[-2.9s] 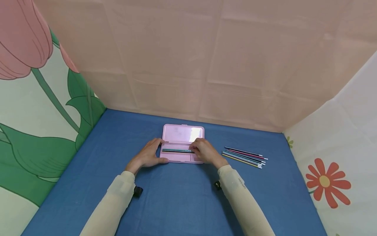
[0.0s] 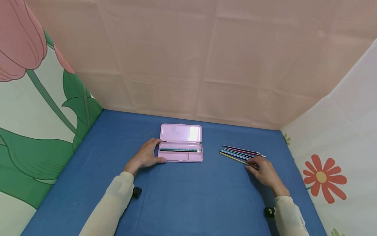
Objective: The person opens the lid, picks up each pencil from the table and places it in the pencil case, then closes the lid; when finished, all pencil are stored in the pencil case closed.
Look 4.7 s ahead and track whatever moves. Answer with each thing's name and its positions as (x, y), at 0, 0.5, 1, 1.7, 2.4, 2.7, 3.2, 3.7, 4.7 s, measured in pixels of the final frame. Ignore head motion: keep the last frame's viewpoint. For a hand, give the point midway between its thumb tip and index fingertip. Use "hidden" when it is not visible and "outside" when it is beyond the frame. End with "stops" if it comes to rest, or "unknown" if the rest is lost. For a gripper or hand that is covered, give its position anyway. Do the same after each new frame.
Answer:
yellow pencil: (239, 161) (238, 161) (238, 162) (229, 157) (210, 151) (201, 149) (187, 146) (181, 147) (179, 148)
right hand: (244, 165) (244, 167) (244, 166) (235, 161) (217, 154) (208, 152) (195, 148) (188, 147) (185, 148)

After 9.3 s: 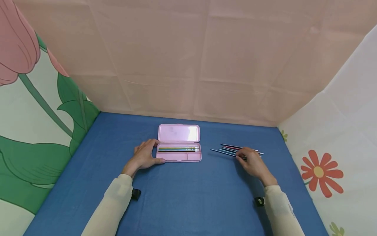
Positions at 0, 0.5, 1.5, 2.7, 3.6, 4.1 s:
light blue pencil: (229, 154) (213, 152) (182, 147) (178, 146) stops
right hand: (234, 157) (218, 154) (188, 147) (182, 145) (184, 145) (197, 149)

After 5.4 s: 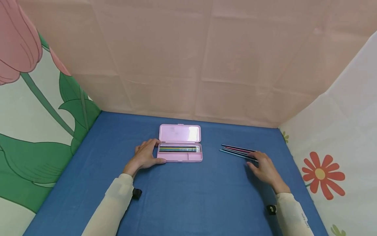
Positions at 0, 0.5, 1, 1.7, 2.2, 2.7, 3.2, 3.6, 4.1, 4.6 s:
turquoise pencil: (239, 155) (239, 155) (238, 157) (237, 159) (223, 154) (204, 150) (187, 149) (180, 149) stops
right hand: (245, 159) (247, 161) (245, 164) (244, 163) (231, 158) (213, 153) (197, 150) (190, 148) (187, 149) (186, 150)

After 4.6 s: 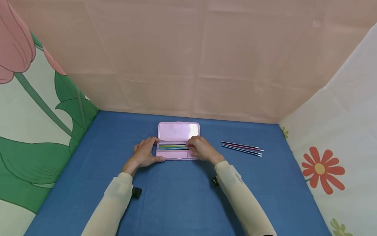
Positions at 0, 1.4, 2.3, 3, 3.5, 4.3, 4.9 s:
dark blue striped pencil: (242, 151) (242, 151) (242, 151) (242, 151) (240, 153) (237, 152) (219, 144)
right hand: (185, 148) (209, 149) (239, 152) (245, 153) (244, 156) (243, 155) (225, 147)

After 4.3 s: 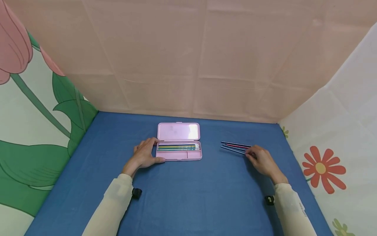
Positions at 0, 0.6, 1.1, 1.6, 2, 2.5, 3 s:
dark blue striped pencil: (238, 152) (219, 145) (201, 145) (185, 146) (178, 147) stops
right hand: (244, 155) (225, 147) (209, 147) (191, 147) (183, 146) stops

